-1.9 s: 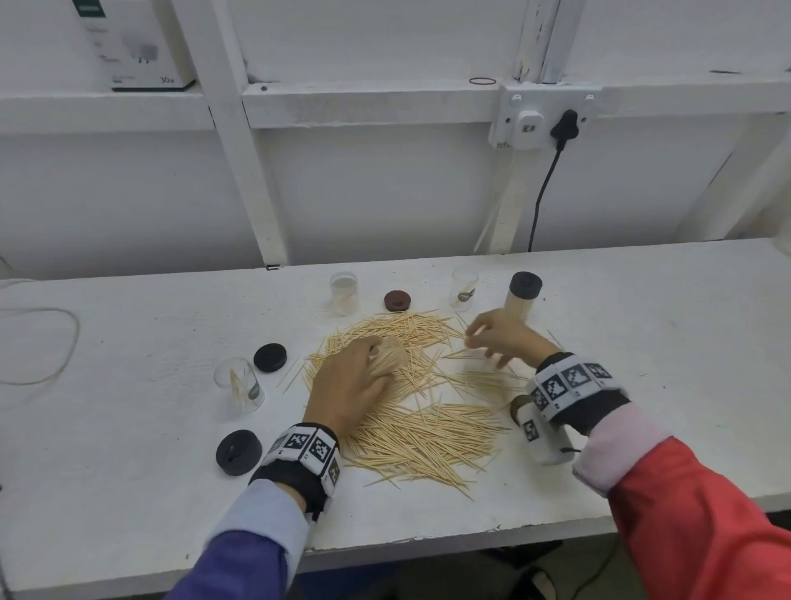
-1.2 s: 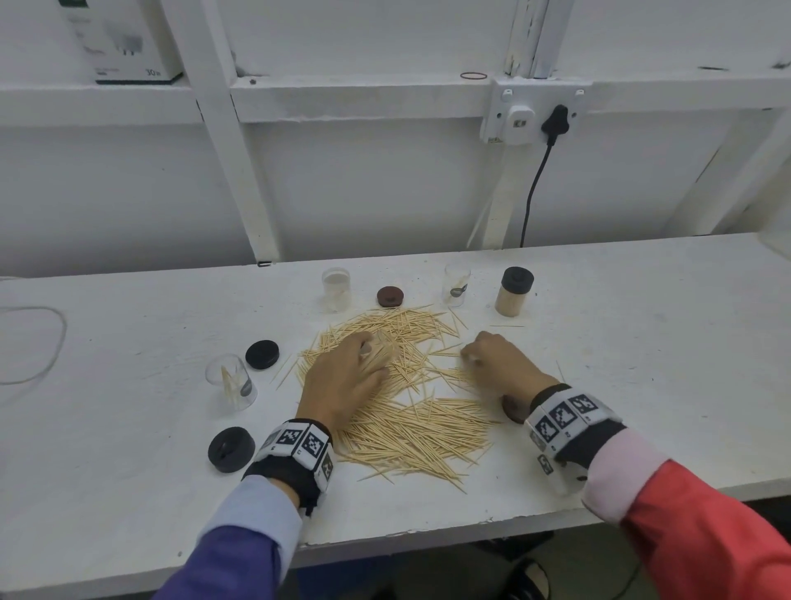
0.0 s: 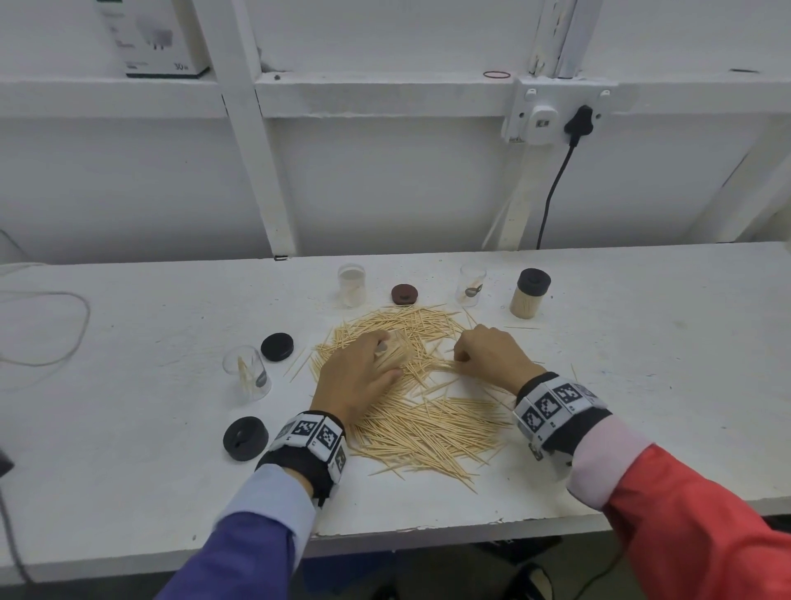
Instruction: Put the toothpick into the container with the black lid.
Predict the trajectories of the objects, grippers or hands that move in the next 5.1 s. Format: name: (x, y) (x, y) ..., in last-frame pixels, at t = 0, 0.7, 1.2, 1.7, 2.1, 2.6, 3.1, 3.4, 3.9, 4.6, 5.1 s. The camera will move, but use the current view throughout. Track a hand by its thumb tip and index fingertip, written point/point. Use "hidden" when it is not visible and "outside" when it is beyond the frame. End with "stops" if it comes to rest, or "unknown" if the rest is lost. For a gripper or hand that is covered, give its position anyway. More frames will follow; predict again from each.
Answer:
small bunch of toothpicks: (447, 362) (426, 345) (410, 346) (411, 340) (407, 339) (402, 335) (407, 337) (402, 336) hidden hidden hidden
thick bunch of toothpicks: hidden hidden hidden hidden hidden hidden hidden hidden (440, 429) (431, 426) (439, 383)
right hand: (467, 357)/(470, 366) (435, 337)/(448, 346) (417, 348)/(418, 343) (426, 342)/(417, 333) (420, 342)/(412, 334) (416, 326)/(392, 316) (418, 332)/(417, 332) (410, 323)/(406, 323) (411, 357)/(410, 327) (442, 468)/(421, 412) (449, 384)/(433, 376)

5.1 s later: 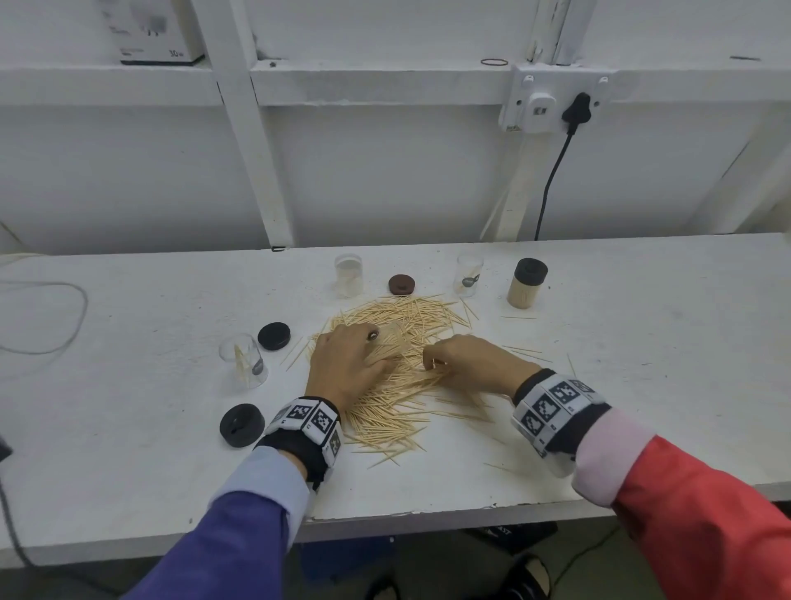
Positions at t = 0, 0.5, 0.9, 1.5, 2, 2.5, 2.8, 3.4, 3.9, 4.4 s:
thick bunch of toothpicks: (435, 371) (438, 349) (436, 324) (427, 325) (429, 291) (420, 284) (412, 291) (399, 297) (393, 318) (395, 323)
left hand: (398, 356)/(376, 332) (393, 358)/(377, 330) (390, 351)/(371, 325) (392, 350)/(375, 322) (393, 350)/(374, 325) (402, 355)/(385, 325) (403, 356)/(386, 324) (398, 345)/(378, 315) (399, 346)/(379, 321) (401, 349)/(383, 319)
right hand: (445, 373)/(429, 365) (445, 351)/(448, 351) (445, 329)/(451, 329) (438, 333)/(441, 335) (425, 298)/(426, 307) (417, 275)/(404, 281) (410, 283)/(399, 285) (387, 293)/(375, 287) (403, 291)/(386, 300) (407, 285)/(389, 289)

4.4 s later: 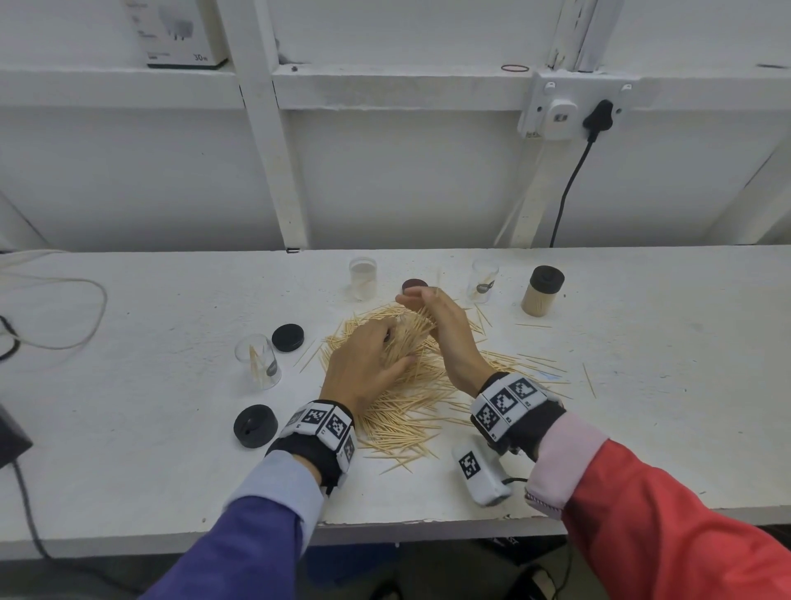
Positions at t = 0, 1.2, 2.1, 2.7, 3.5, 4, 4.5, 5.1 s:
left hand: (415, 355)/(397, 324) (412, 350)/(392, 321) (392, 350)/(390, 305) (387, 357)/(387, 304) (398, 349)/(393, 317) (392, 359)/(390, 310) (399, 357)/(393, 326) (398, 359)/(392, 327)
right hand: (423, 290)/(405, 294) (411, 309)/(400, 300) (399, 344)/(396, 315) (411, 356)/(410, 319) (410, 330)/(404, 313) (420, 353)/(421, 319) (439, 344)/(437, 321) (481, 374)/(474, 360)

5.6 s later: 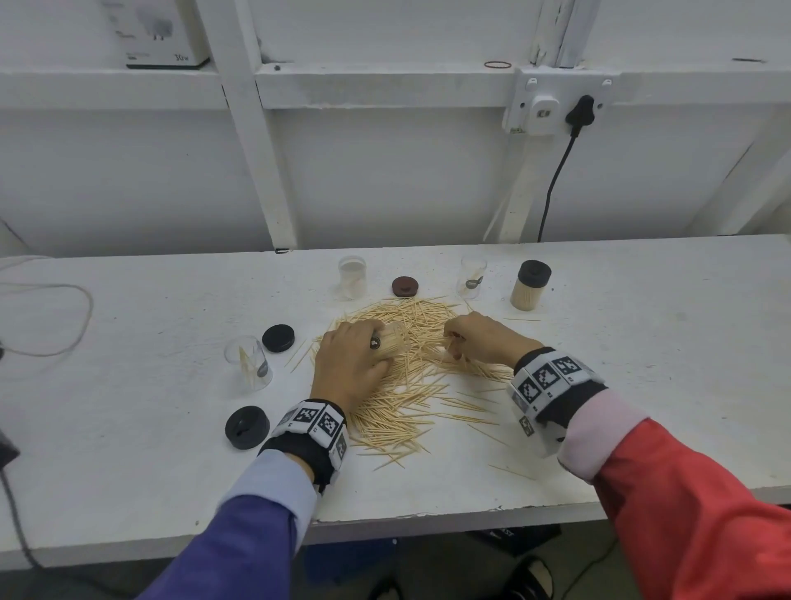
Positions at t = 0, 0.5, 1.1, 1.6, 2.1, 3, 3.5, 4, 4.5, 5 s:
small bunch of toothpicks: (445, 343) (438, 323) (430, 315) (407, 322) (404, 325) (404, 325) (408, 323) (403, 316) (399, 323) (403, 323)
right hand: (457, 343)/(458, 351) (448, 326)/(455, 334) (439, 320)/(447, 330) (429, 323)/(426, 332) (426, 327)/(429, 337) (410, 323)/(411, 331) (421, 318)/(411, 311) (402, 314)/(408, 308) (407, 320)/(406, 323) (418, 325)/(408, 315)

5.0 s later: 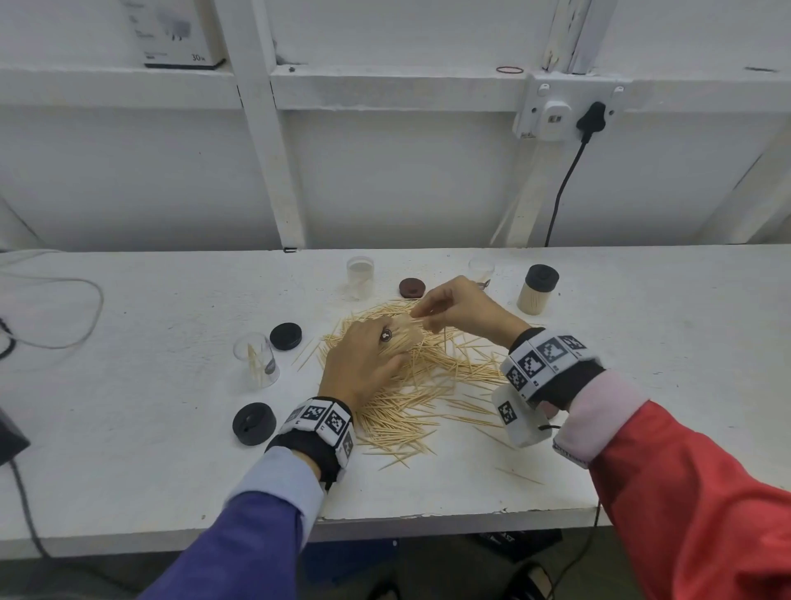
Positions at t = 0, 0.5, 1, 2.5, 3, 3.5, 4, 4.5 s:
right hand: (426, 327)/(416, 316) (412, 296)/(393, 276) (408, 285)/(397, 290) (408, 351)/(405, 323) (455, 387)/(466, 350) (466, 373)/(463, 343) (470, 353)/(468, 355) (468, 346)/(475, 352)

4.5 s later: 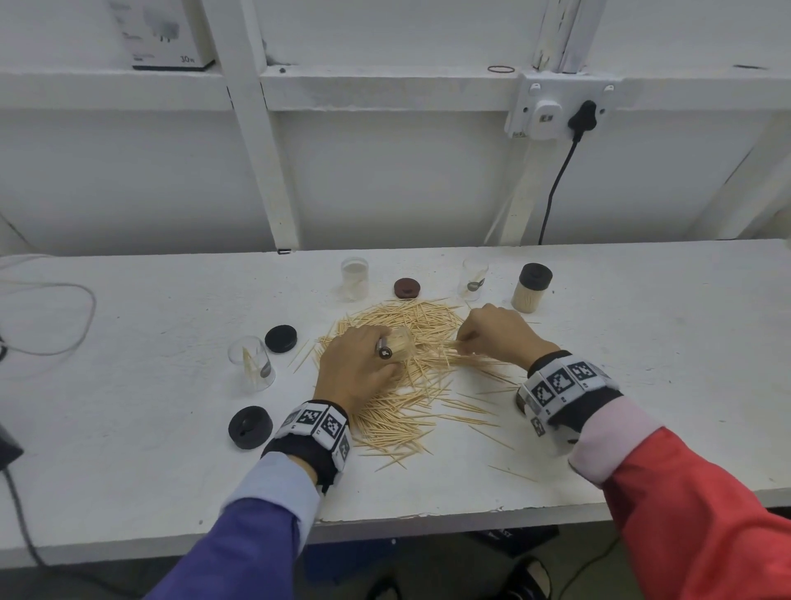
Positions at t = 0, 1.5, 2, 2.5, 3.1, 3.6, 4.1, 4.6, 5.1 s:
small bunch of toothpicks: (450, 345) (406, 327) (405, 330) (408, 328) (409, 329) (412, 329) (407, 328) (411, 323) hidden
left hand: (398, 362)/(387, 330) (408, 361)/(390, 328) (406, 357)/(389, 331) (407, 359)/(388, 328) (410, 361)/(395, 331) (412, 361)/(394, 331) (415, 360)/(395, 334) (418, 355)/(399, 340) (413, 353)/(394, 332)
right hand: (463, 345)/(470, 352) (416, 326)/(399, 316) (406, 323)/(407, 323) (417, 331)/(409, 318) (409, 326)/(414, 317) (413, 327)/(414, 318) (416, 325)/(409, 311) (413, 316)/(413, 316) (398, 328)/(399, 313)

